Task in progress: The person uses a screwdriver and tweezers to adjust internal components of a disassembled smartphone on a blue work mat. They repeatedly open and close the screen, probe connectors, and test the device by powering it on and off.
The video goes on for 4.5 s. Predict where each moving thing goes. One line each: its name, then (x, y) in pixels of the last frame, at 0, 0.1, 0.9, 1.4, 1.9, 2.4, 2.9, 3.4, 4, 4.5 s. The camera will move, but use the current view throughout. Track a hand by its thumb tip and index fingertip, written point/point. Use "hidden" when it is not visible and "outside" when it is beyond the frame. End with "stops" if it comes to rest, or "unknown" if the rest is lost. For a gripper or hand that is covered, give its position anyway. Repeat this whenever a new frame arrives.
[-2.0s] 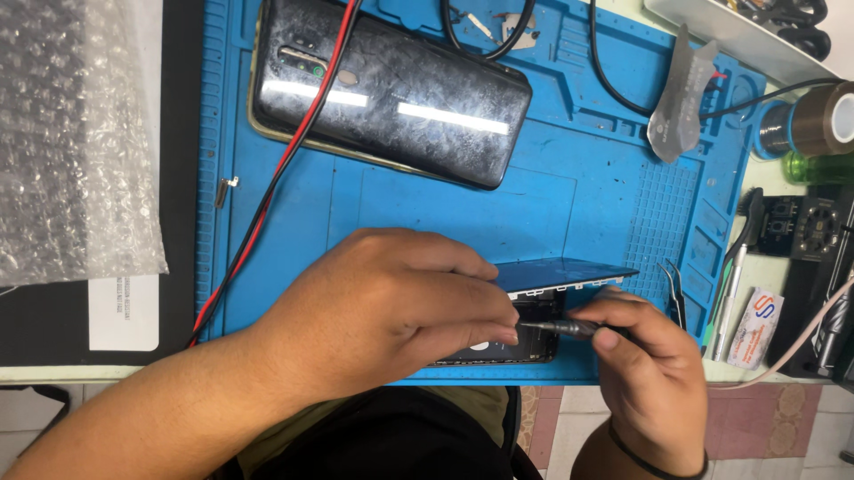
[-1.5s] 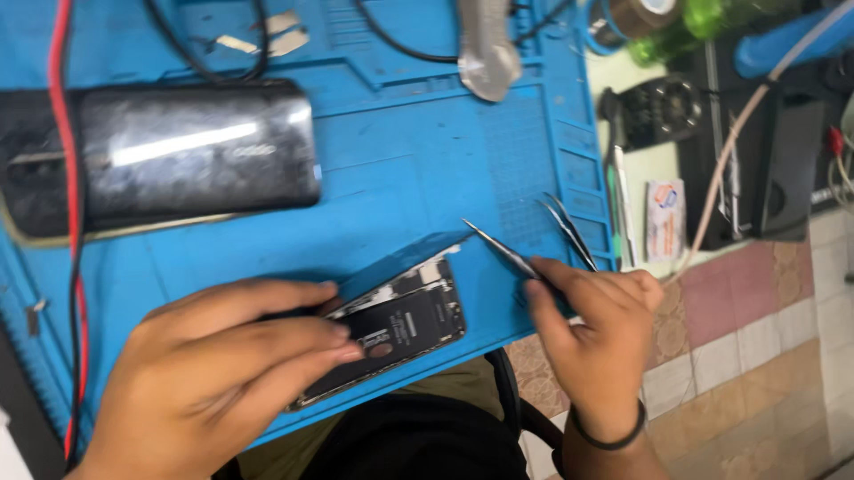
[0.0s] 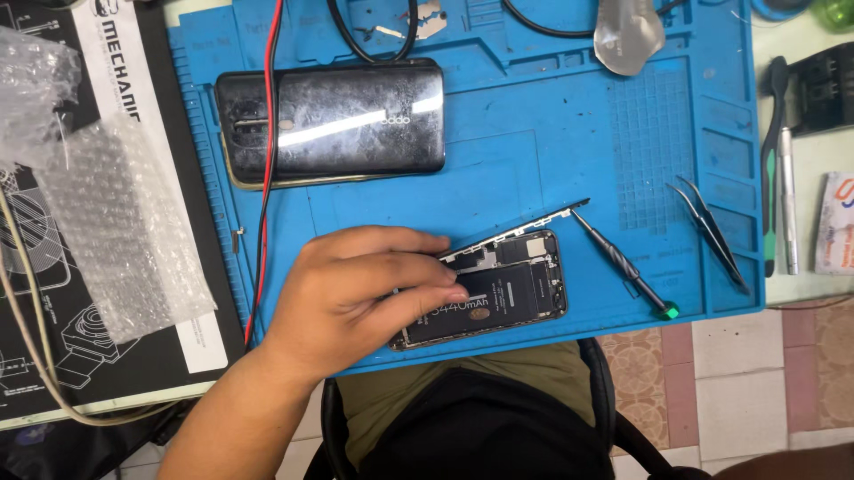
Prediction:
black-capped precision screwdriver: hidden hidden (559, 286) (558, 288) (585, 290) (481, 319) (368, 310) (341, 307) (338, 300) (316, 309)
opened smartphone with hinged screen and exposed battery: (480, 285) (481, 284) (477, 278) (477, 278) (476, 279) (455, 281) (449, 286) (444, 288) stops
left hand: (450, 300)/(443, 279) (450, 301)/(442, 277) (452, 298)/(449, 284) (455, 303)/(450, 285) (444, 292)/(449, 275) (440, 248)/(451, 211) (448, 229)/(464, 192) (450, 227)/(471, 199) stops

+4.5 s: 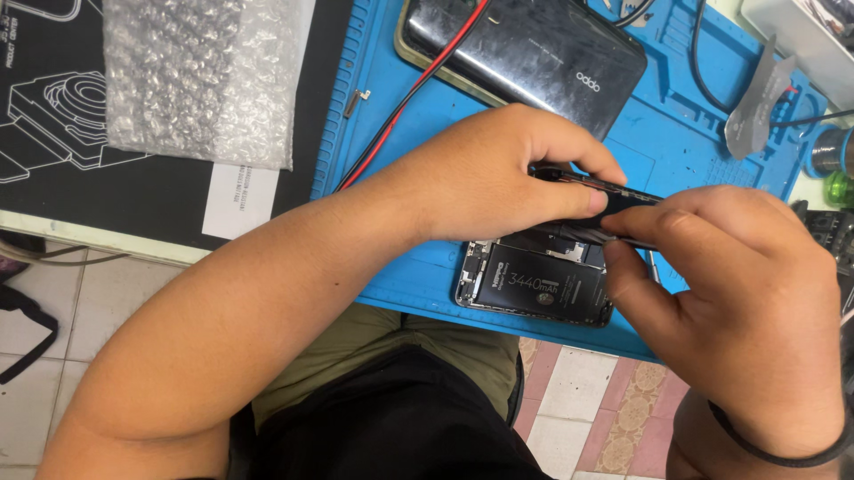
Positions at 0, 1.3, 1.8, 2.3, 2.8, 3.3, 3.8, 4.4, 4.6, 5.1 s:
black-capped precision screwdriver: (592, 236) hidden (719, 329) (795, 353) (742, 323) (740, 322) (740, 322) (728, 295) (755, 275) (711, 292)
opened smartphone with hinged screen and exposed battery: (539, 264) (520, 268) (549, 262) (556, 270) (532, 264) (516, 259) stops
left hand: (598, 209)/(621, 195) (591, 211)/(618, 193) (586, 221)/(603, 198) (551, 223)/(566, 200) (506, 213)/(520, 189) (481, 204)/(498, 180) (477, 207)/(494, 183) (479, 214)/(492, 188) (482, 209)/(491, 184) (481, 207)/(490, 185)
right hand: (618, 247)/(624, 222) (561, 257)/(608, 244) (698, 372)/(727, 335) (759, 368)/(776, 371) (662, 316)/(683, 323) (723, 337)/(737, 330) (648, 331)/(667, 315) (686, 315)/(697, 298) (714, 292)/(727, 276) (665, 314)/(683, 308)

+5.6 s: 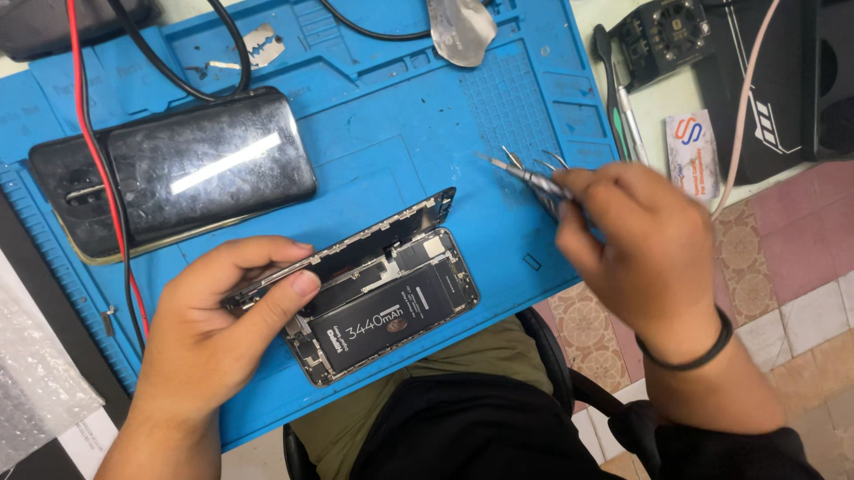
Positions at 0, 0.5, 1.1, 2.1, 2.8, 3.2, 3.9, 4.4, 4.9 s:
green-capped precision screwdriver: (555, 191) (543, 157) (487, 270) (446, 276) stops
opened smartphone with hinged screen and exposed battery: (379, 293) (378, 294) (362, 302) (366, 297) stops
left hand: (306, 287)/(302, 252) (316, 291)/(309, 267) (345, 296)/(339, 272) (344, 296)/(338, 275) (346, 300)/(340, 279) (347, 302)/(342, 281) stops
right hand: (562, 207)/(559, 187) (559, 170)/(554, 147) (512, 279)/(502, 254) (469, 285)/(460, 256) (465, 287)/(455, 259) stops

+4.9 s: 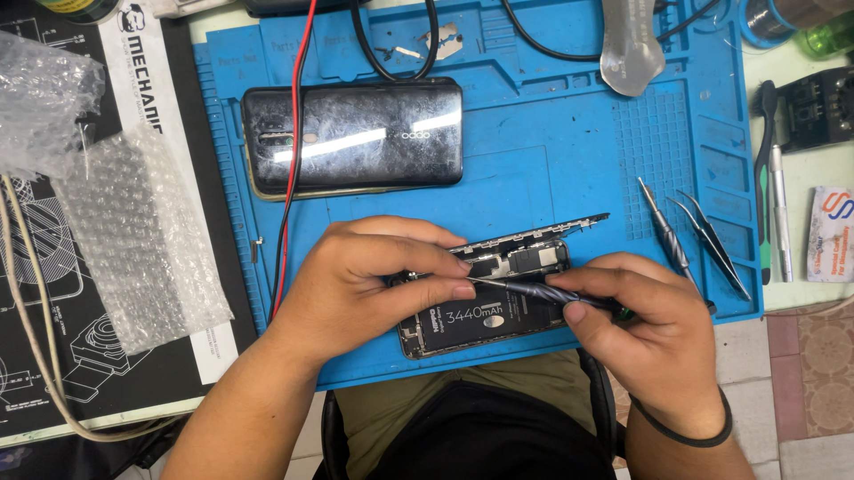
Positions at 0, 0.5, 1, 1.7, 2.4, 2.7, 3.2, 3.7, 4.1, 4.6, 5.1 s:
green-capped precision screwdriver: (551, 293) (550, 293) (548, 293) (653, 299) (579, 277) (563, 268) (554, 266) (547, 275) (526, 277) hidden hidden
opened smartphone with hinged screen and exposed battery: (486, 292) (486, 292) (484, 291) (486, 290) (486, 291) (485, 292) (483, 292) (483, 293) (479, 295) (466, 301) (459, 305)
left hand: (461, 296)/(463, 273) (462, 296)/(463, 272) (460, 297)/(460, 270) (460, 270)/(464, 245) stops
right hand: (567, 307)/(560, 278) (565, 307)/(559, 277) (563, 304)/(559, 276) (700, 330)/(686, 286) (616, 305)/(602, 277) (592, 296)/(589, 269) (588, 296)/(581, 265) (581, 314)/(572, 282) (562, 319)/(550, 293) (540, 307)/(562, 302) (536, 295)/(554, 296)

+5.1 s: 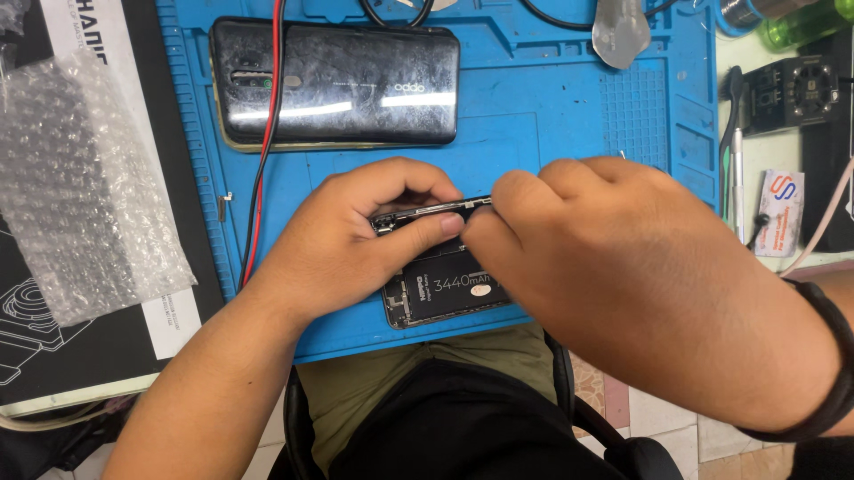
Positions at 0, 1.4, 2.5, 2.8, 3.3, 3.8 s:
green-capped precision screwdriver: hidden (744, 289) (588, 241) (588, 241) (599, 238) (639, 161)
black-capped precision screwdriver: (638, 165) (638, 165) (693, 217) (669, 208) (657, 193) (657, 193)
opened smartphone with hinged screen and exposed battery: (448, 267) (467, 261) (463, 257) (464, 258) (465, 260) (472, 260)
left hand: (458, 230)/(457, 206) (433, 233)/(433, 206) (410, 242)/(411, 213) (416, 243)/(417, 214) (420, 236)/(421, 210) (422, 239)/(424, 228)
right hand: (526, 255)/(547, 254) (753, 307)/(774, 280) (654, 237)/(666, 220) (638, 232)/(651, 214) (603, 254)/(618, 240) (642, 176)/(655, 160)

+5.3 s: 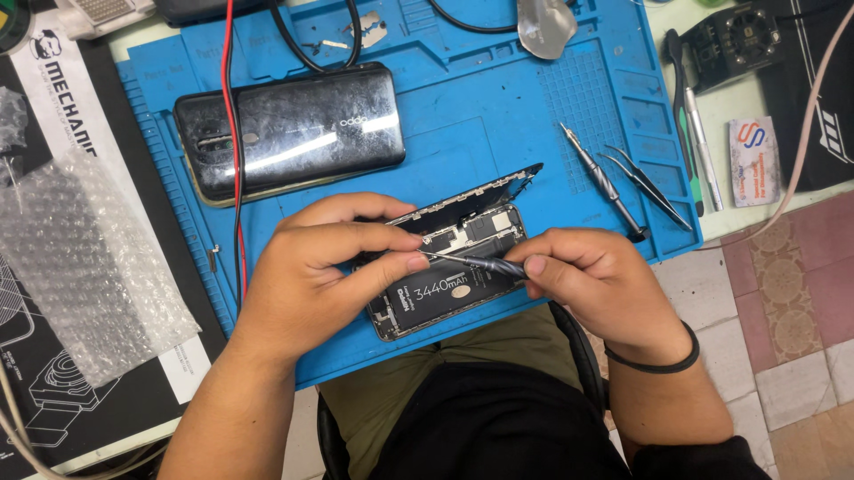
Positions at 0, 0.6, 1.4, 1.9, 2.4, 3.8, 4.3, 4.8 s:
green-capped precision screwdriver: (504, 267) (507, 260) (535, 245) (515, 241) stops
left hand: (418, 269)/(416, 241) (418, 270)/(418, 248) (417, 248)/(418, 224) (418, 249)/(421, 225) (418, 251)/(420, 227) (426, 267)/(418, 235) (421, 265)/(418, 242) (429, 275)/(420, 237)
right hand: (529, 261)/(509, 266) (528, 264)/(513, 252) (568, 265)/(581, 251) (544, 252)/(556, 240) (535, 254)/(549, 239) (553, 233)/(553, 219) (538, 237)/(536, 223) (541, 236)/(540, 225)

